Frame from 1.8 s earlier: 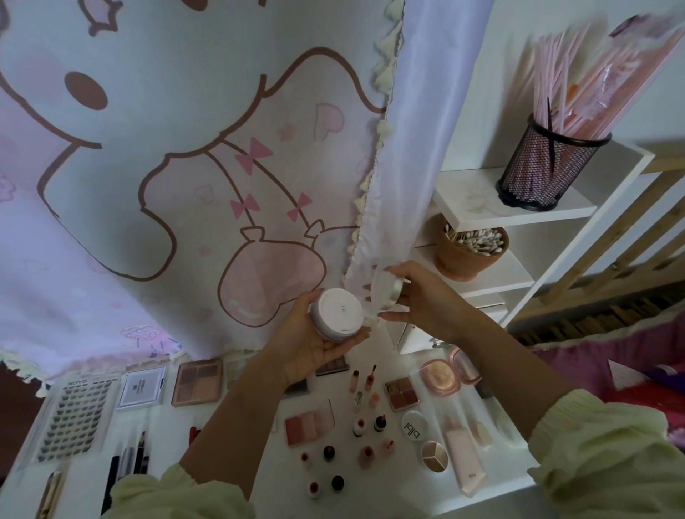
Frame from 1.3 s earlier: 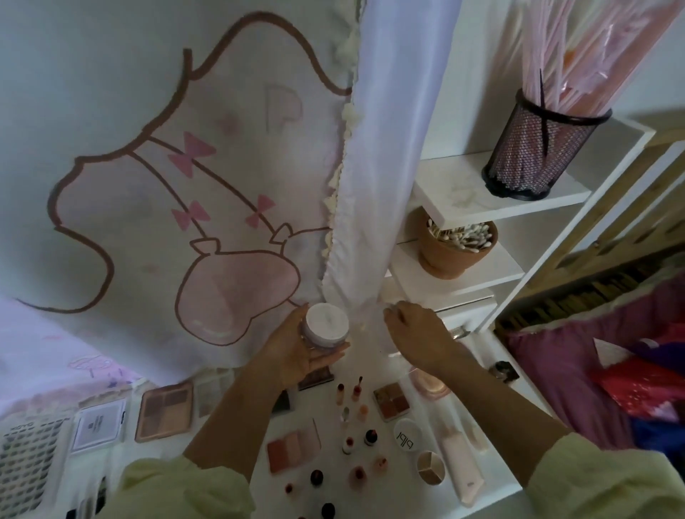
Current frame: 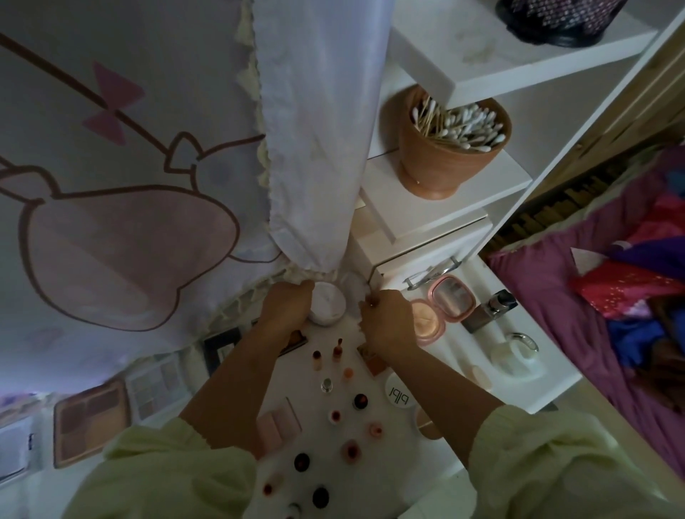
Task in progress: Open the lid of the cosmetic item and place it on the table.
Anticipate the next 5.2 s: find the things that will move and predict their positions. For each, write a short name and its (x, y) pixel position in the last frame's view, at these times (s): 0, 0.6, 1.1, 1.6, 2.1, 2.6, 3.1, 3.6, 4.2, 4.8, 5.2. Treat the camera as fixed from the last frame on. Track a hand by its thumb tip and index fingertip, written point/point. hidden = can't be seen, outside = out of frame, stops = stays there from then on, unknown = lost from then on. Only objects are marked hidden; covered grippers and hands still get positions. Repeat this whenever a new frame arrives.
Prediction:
round white powder jar with flip lid: (325, 303) (327, 307) hidden hidden hidden (322, 317) stops
dark nine-pan eyeshadow palette: (293, 341) (293, 341) (293, 341) (276, 336) (273, 332) (260, 313) (210, 341) (180, 380) (162, 458) (113, 455) (102, 451)
left hand: (310, 280)/(312, 294) (306, 285)/(306, 295) (259, 332)/(249, 312) (278, 351)/(255, 315) (277, 352)/(250, 307) (248, 327)/(242, 320) (168, 332)/(192, 319) (107, 352)/(225, 393) (115, 384)/(255, 391) (119, 373)/(219, 360) (128, 372)/(217, 356)
right hand: (363, 300)/(364, 308) (362, 296)/(381, 315) (290, 312)/(294, 309) (290, 346)/(273, 300) (290, 349)/(268, 290) (267, 318)/(275, 305) (231, 292)/(226, 299) (238, 310)/(225, 320) (176, 352)/(189, 321) (182, 405)/(162, 399) (177, 432)/(158, 396)

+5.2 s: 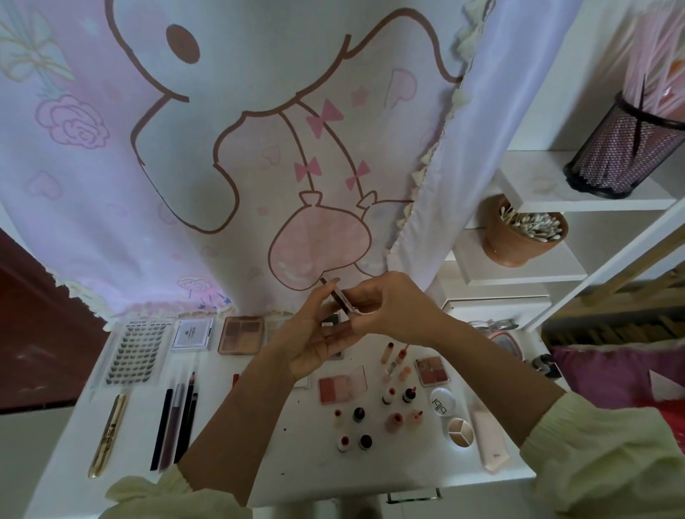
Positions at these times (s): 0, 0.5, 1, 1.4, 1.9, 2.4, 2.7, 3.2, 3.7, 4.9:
dark nine-pan eyeshadow palette: (339, 299) (340, 298) (341, 304) (336, 293) (356, 291) (364, 322) (367, 327) stops
black mirrored powder compact: (331, 344) (331, 344) (331, 344) (331, 344) (331, 344) (331, 344) (331, 344) (331, 344) (331, 344) (327, 330)
left hand: (339, 282)/(359, 301) (337, 282)/(357, 298) (330, 281)/(356, 298) (331, 269)/(361, 299) (337, 270)/(345, 290) (353, 306)/(356, 321) (357, 311)/(361, 326) (340, 305)/(343, 308) (316, 331)/(309, 331) (318, 323)/(316, 331)
right hand: (346, 317)/(335, 304) (344, 317)/(338, 307) (351, 302)/(336, 285) (370, 268)/(364, 263) (388, 272)/(389, 274) (388, 304)/(392, 299) (393, 312)/(396, 305) (383, 296)/(385, 288) (345, 327)/(346, 325) (345, 326)/(346, 324)

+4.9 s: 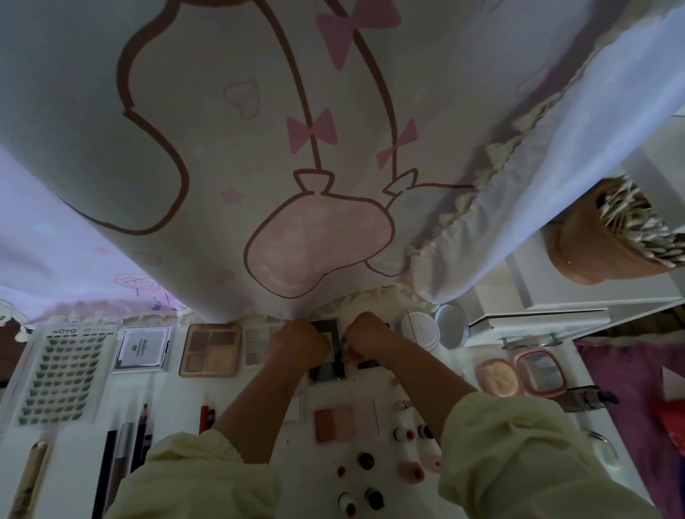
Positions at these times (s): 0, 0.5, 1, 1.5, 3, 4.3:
black mirrored powder compact: (326, 351) (327, 351) (328, 352) (328, 348) (374, 410) (338, 395)
left hand: (313, 336)/(311, 348) (323, 374)/(298, 337) (330, 382)/(299, 335) (329, 376)/(302, 338) (332, 322)/(389, 353) (317, 317)/(382, 334)
right hand: (348, 338)/(351, 340) (341, 349)/(342, 320) (329, 316)/(332, 296) (318, 319)/(330, 327) (343, 372)/(339, 284) (356, 425)/(345, 390)

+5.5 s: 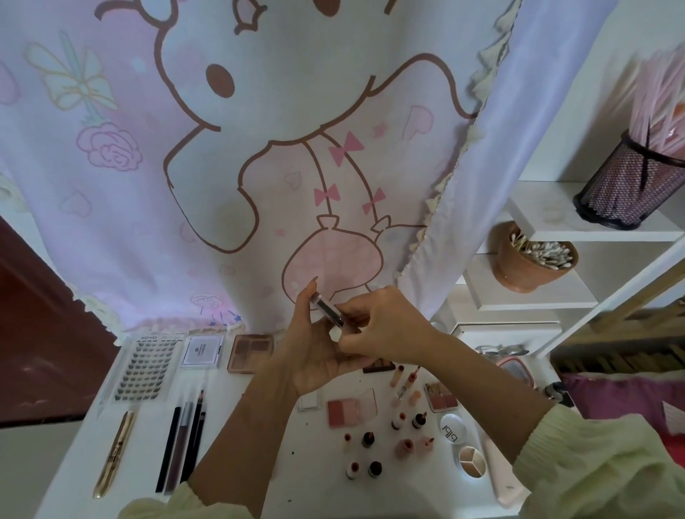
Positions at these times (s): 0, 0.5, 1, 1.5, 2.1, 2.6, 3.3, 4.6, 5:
black mirrored powder compact: (331, 312) (336, 317) (337, 319) (338, 322) (343, 319) (355, 307) (342, 349) stops
left hand: (323, 281)/(367, 306) (323, 284)/(371, 310) (322, 286)/(370, 314) (321, 287)/(377, 310) (324, 282)/(383, 313) (325, 278)/(343, 301) (329, 326)/(330, 338) (271, 329)/(278, 330) (289, 366)/(281, 328)
right hand: (339, 329)/(337, 327) (338, 337)/(349, 337) (340, 336)/(354, 339) (341, 321)/(341, 330) (359, 279)/(385, 305) (382, 274)/(391, 300) (361, 328)/(364, 333) (331, 326)/(334, 334) (297, 363)/(301, 328)

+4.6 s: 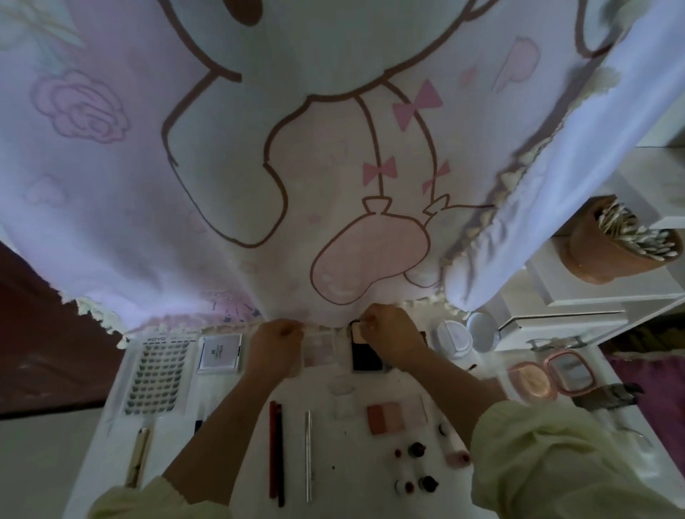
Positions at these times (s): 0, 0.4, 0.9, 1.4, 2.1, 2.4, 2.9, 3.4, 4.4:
translucent white eyeshadow palette: (319, 349) (318, 343) (319, 342) (321, 335) (339, 350) (355, 368) (352, 397) (319, 386) (327, 363)
left hand: (300, 330)/(306, 329) (319, 367)/(306, 323) (321, 359)/(307, 318) (316, 349)/(303, 340) (319, 338)/(335, 347) (331, 362)/(345, 357) (327, 354)/(373, 376) (303, 347)/(335, 356) (323, 333)/(344, 347)
right hand: (368, 324)/(371, 332) (328, 363)/(327, 321) (329, 364)/(320, 313) (322, 341)/(330, 330) (358, 303)/(355, 311) (374, 320)/(371, 317) (349, 335)/(349, 322) (322, 375)/(311, 371) (335, 383)/(310, 369)

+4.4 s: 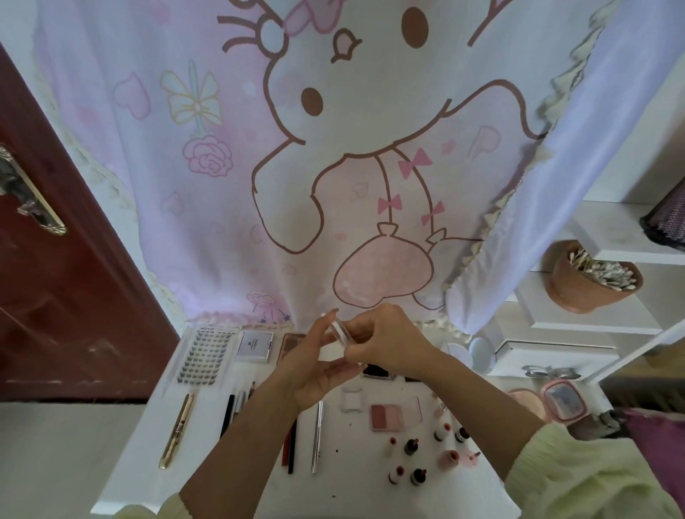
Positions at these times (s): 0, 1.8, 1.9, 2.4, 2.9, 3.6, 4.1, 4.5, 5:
translucent white eyeshadow palette: (341, 334) (340, 342) (340, 342) (341, 346) (331, 346) (331, 346) (331, 346) (331, 346) hidden
peach-brown contour palette: (290, 346) (290, 346) (290, 346) (290, 346) (290, 346) (301, 352) (300, 353) (298, 340) (305, 339)
left hand: (341, 314)/(356, 332) (335, 326)/(339, 334) (337, 324)/(339, 335) (336, 331)/(331, 341) (327, 325)/(324, 332) (289, 370)/(299, 327) (277, 381)/(282, 350) (291, 334)/(288, 330) (293, 313)/(302, 319)
right hand: (346, 349)/(329, 338) (370, 332)/(365, 333) (371, 334)/(366, 339) (371, 340)/(369, 346) (367, 327)/(375, 318) (304, 369)/(315, 333) (304, 364)/(311, 327) (308, 335)/(313, 330) (320, 311)/(321, 323)

